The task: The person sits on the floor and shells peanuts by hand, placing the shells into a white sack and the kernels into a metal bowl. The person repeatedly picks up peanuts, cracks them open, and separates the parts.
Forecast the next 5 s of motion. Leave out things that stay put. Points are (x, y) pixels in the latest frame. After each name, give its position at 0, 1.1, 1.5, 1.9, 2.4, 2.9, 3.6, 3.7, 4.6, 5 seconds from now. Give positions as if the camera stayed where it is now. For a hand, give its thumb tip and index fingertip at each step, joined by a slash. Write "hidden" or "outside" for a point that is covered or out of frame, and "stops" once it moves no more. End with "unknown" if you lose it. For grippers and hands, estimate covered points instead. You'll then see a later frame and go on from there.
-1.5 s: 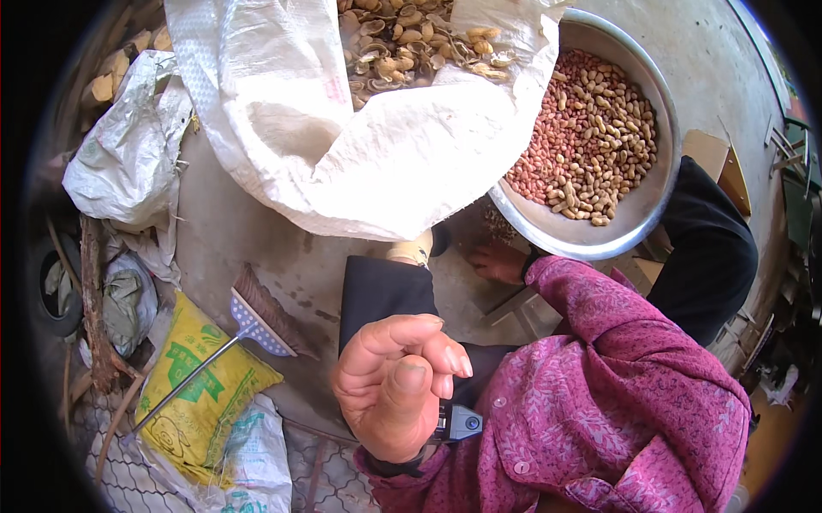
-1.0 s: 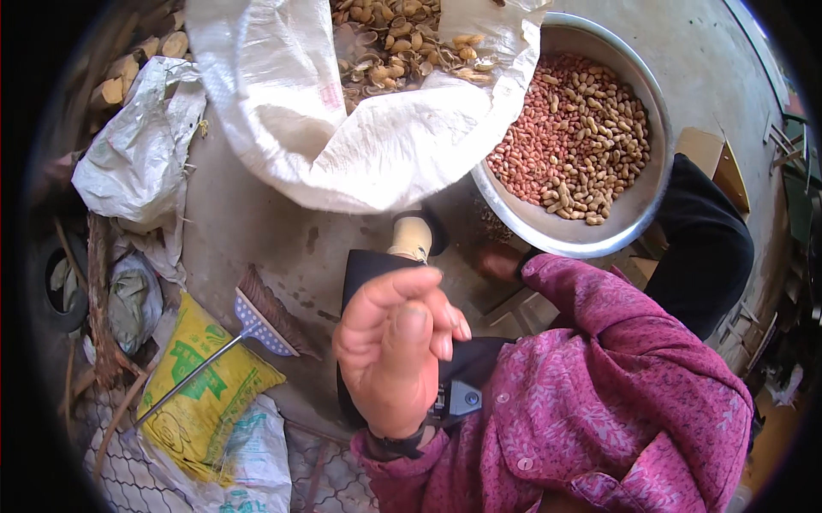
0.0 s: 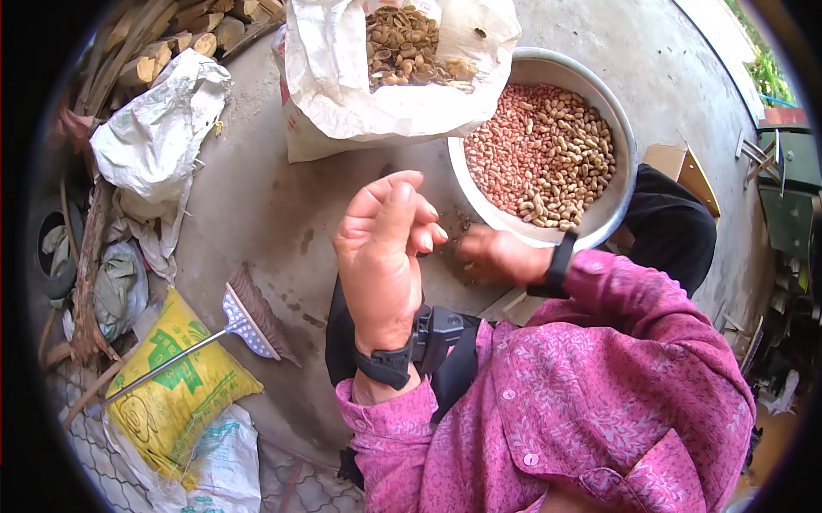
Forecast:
left hand: (398, 186)/(415, 178) (445, 187)/(460, 178) (467, 143)/(475, 139) (526, 119)/(537, 120) (563, 74)/(578, 79) (557, 83)/(570, 87) (560, 98)/(566, 102) (560, 99)/(566, 102) (565, 103)/(572, 110) (568, 104)/(574, 106)
right hand: (476, 266)/(469, 253) (468, 285)/(466, 283) (483, 259)/(482, 252) (543, 84)/(535, 66) (538, 190)/(538, 174) (521, 192)/(530, 173) (509, 188)/(513, 171) (508, 189)/(511, 173) (515, 194)/(521, 168) (507, 199)/(510, 180)

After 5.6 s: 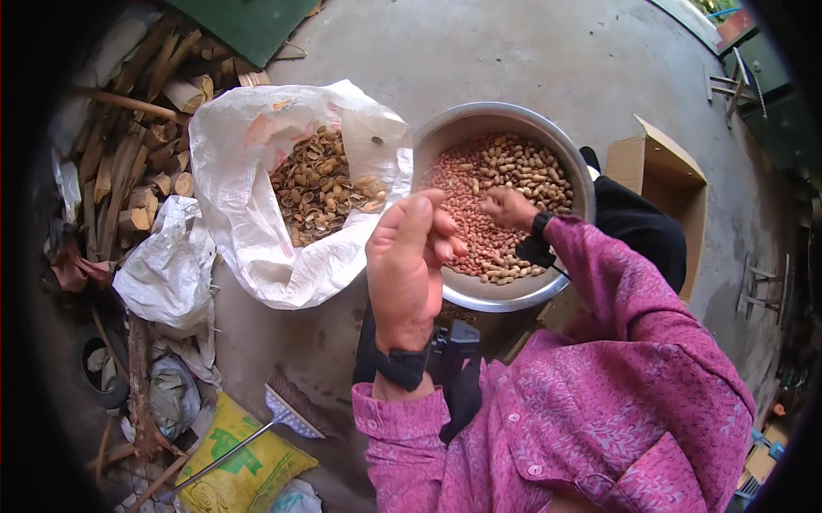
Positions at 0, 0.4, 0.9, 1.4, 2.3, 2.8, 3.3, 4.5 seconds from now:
handful of unshelled peanuts: (493, 205) (528, 206) (528, 194) (534, 205) (583, 176) (561, 191) (536, 208) (475, 210)
left hand: (417, 200)/(438, 196) (469, 167)/(524, 169) (500, 164)/(531, 163) (520, 162)/(539, 177) (569, 135)/(579, 153) (558, 129)/(575, 153) (525, 168)/(531, 188) (463, 163)/(471, 175)
right hand: (482, 204)/(490, 207) (509, 198)/(502, 171) (565, 134)/(534, 130) (541, 175)/(535, 164) (583, 121)/(571, 134) (579, 122)/(564, 123) (531, 162)/(521, 170) (475, 144)/(465, 172)

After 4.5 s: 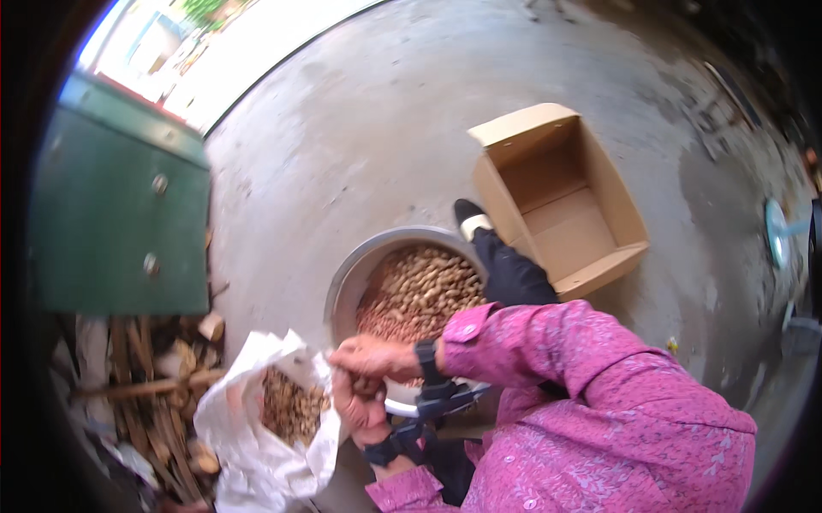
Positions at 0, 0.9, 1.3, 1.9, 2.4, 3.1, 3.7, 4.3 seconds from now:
handful of unshelled peanuts: (366, 385) (388, 378) (388, 376) (387, 384) (385, 386) (386, 373) (375, 379) (381, 376)
left hand: (335, 364)/(347, 365) (365, 353)/(368, 352) (364, 354)/(368, 347) (373, 361)/(378, 365) (369, 361)/(376, 369) (357, 353)/(368, 360) (347, 361)/(360, 362) (353, 357)/(369, 361)
right hand: (327, 353)/(340, 369) (353, 360)/(359, 382) (356, 366)/(364, 376) (360, 355)/(375, 360) (357, 355)/(375, 359) (352, 342)/(370, 344) (358, 332)/(372, 324) (356, 343)/(364, 342)

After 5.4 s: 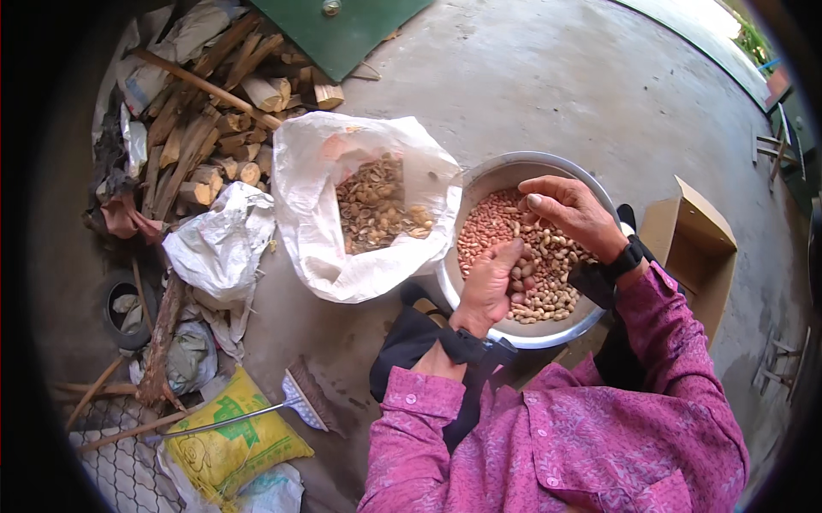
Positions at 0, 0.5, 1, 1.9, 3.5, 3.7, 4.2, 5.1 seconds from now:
handful of unshelled peanuts: (521, 273) (538, 270) (529, 262) (530, 268) hidden hidden hidden (516, 274)
single peanut pod: hidden hidden hidden (538, 235) (541, 253) (540, 251) (528, 242) (527, 243)
left hand: (515, 238)/(525, 256) (501, 213)/(555, 256) (489, 214)/(537, 238) (529, 234)/(532, 240) (538, 252)/(543, 257) (533, 249)/(538, 251) (531, 249)/(535, 241) (518, 242)/(519, 239)
right hand: (533, 200)/(521, 192) (543, 243)/(526, 231) (550, 235)/(543, 228) (548, 230)/(542, 232) (534, 288)/(497, 236) (526, 272)/(500, 248) (530, 229)/(533, 259) (538, 245)/(535, 250)

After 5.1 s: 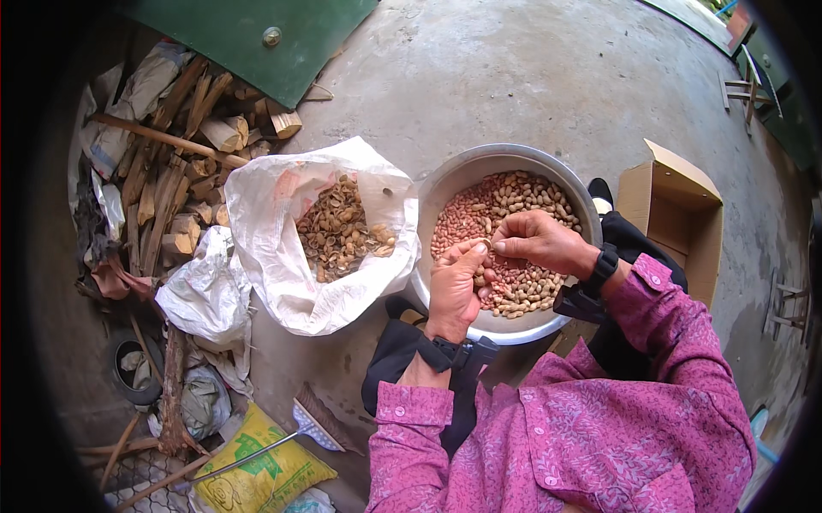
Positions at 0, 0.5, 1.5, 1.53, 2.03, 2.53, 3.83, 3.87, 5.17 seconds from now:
handful of unshelled peanuts: (483, 278) (488, 282) (478, 266) (481, 264) (489, 260) (494, 268) hidden hidden hidden
left hand: (479, 245)/(480, 242) (489, 246)/(490, 246) (440, 230)/(482, 235) (441, 228)/(483, 232) (457, 221)/(501, 224) (488, 240)/(499, 241) (495, 259)/(499, 259) (494, 258)/(498, 259) (475, 241)/(484, 235)
right hand: (499, 245)/(498, 250) (501, 243)/(498, 238) (497, 226)/(490, 219) (496, 233)/(489, 226) (505, 251)/(497, 239) (511, 229)/(502, 229) (486, 290)/(458, 265) (484, 288)/(459, 268) (472, 256)/(450, 228)

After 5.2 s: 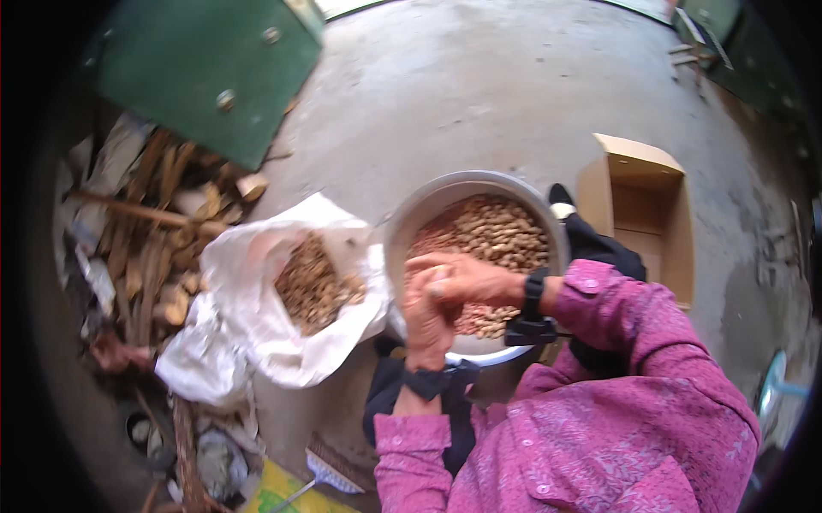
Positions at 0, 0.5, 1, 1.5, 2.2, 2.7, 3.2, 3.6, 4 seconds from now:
handful of unshelled peanuts: hidden hidden hidden hidden (461, 287) (456, 299) (449, 303) (448, 302) (440, 292)
single peanut pod: hidden (437, 274) (438, 277) (448, 263) (447, 252) (443, 267) (435, 271) (433, 269) hidden
left hand: (433, 276)/(441, 269) (423, 278)/(435, 272) (427, 279)/(434, 278) (436, 269)/(441, 263) (449, 258)/(445, 258) (450, 272)/(447, 269) (442, 277)/(441, 274) (434, 276)/(439, 273) (423, 272)/(428, 266)
right hand: (431, 292)/(410, 268) (427, 286)/(408, 274) (426, 299)/(408, 270) (429, 288)/(419, 279) (445, 236)/(455, 255) (441, 260)/(452, 264) (434, 262)/(441, 271) (435, 258)/(450, 267) (441, 243)/(446, 260)

